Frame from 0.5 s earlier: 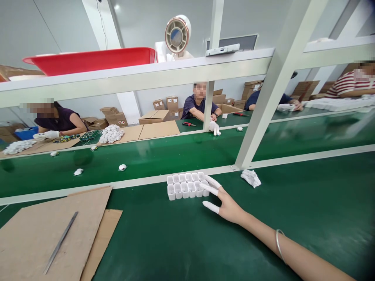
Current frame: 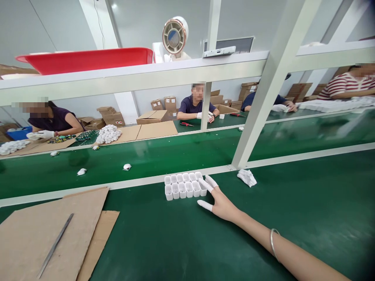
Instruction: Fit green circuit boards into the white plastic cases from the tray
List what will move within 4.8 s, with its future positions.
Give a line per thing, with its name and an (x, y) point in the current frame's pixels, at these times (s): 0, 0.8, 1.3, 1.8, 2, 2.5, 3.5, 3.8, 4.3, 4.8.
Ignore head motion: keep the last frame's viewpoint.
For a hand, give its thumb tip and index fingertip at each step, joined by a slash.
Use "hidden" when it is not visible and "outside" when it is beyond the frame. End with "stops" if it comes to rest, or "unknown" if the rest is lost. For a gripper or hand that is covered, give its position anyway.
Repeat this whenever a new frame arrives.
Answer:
pair of white plastic cases: (168, 188) (168, 188) (166, 188) (157, 197) (154, 201) (156, 201) (161, 211) (162, 212) (163, 214) (165, 217)
green circuit board with white padding: (127, 167) (127, 167) (127, 167) (127, 167) (127, 167) (147, 164) (153, 192) (150, 193) (155, 195) (157, 197)
right hand: (200, 202)/(200, 179) (201, 202)/(200, 179) (202, 200)/(201, 178) (181, 165)/(180, 150) (159, 163)/(159, 158) (156, 162)/(157, 159) (175, 207)/(164, 191) (174, 208)/(161, 190) (176, 209)/(167, 200) (177, 210)/(170, 202)

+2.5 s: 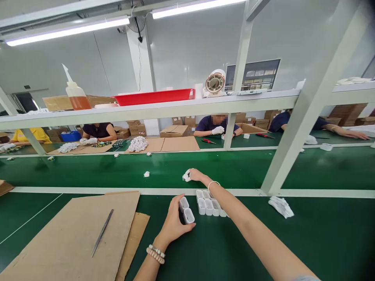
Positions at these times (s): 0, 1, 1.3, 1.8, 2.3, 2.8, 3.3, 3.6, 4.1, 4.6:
pair of white plastic cases: (186, 212) (198, 221) (198, 222) (199, 224) (201, 227) (204, 232) (208, 237) (209, 236) (209, 234) (207, 232)
green circuit board with white padding: (187, 176) (213, 198) (209, 198) (209, 201) (210, 203) (213, 199) (215, 204) (217, 205) (215, 205) (215, 202)
left hand: (192, 224)/(184, 196) (194, 232)/(197, 208) (194, 233)/(198, 208) (196, 236)/(200, 211) (198, 240)/(200, 211) (201, 247)/(202, 214) (207, 254)/(203, 217) (209, 255)/(201, 215) (206, 248)/(201, 214) (205, 247)/(200, 213)
right hand: (183, 175)/(183, 173) (211, 219)/(201, 202) (210, 220)/(200, 201) (212, 221)/(203, 211) (213, 223)/(205, 214) (210, 219)/(196, 194) (209, 222)/(194, 201) (204, 221)/(194, 203) (206, 219)/(195, 217) (205, 215)/(193, 213)

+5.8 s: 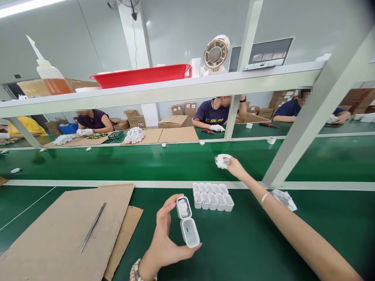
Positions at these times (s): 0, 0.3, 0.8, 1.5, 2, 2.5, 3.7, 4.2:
pair of white plastic cases: (187, 222) (189, 221) (190, 222) (192, 224) (192, 224) (197, 230) (183, 218) (186, 168)
green circuit board with white padding: (183, 208) (185, 207) (187, 209) (191, 211) (189, 211) (193, 215) (180, 204) (185, 164)
green circuit board with white padding: (221, 162) (213, 213) (201, 227) (204, 230) (202, 229) (209, 237) (202, 227) (193, 169)
left hand: (194, 241)/(174, 205) (193, 236)/(179, 206) (191, 236)/(186, 208) (194, 238)/(193, 209) (196, 240)/(188, 206) (198, 246)/(189, 214) (193, 241)/(167, 194) (191, 175)/(179, 156)
right hand: (214, 161)/(212, 158) (217, 229)/(205, 204) (208, 244)/(197, 218) (219, 247)/(219, 249) (208, 231)/(197, 231) (208, 234)/(188, 205) (202, 222)/(190, 218) (188, 259)/(182, 256)

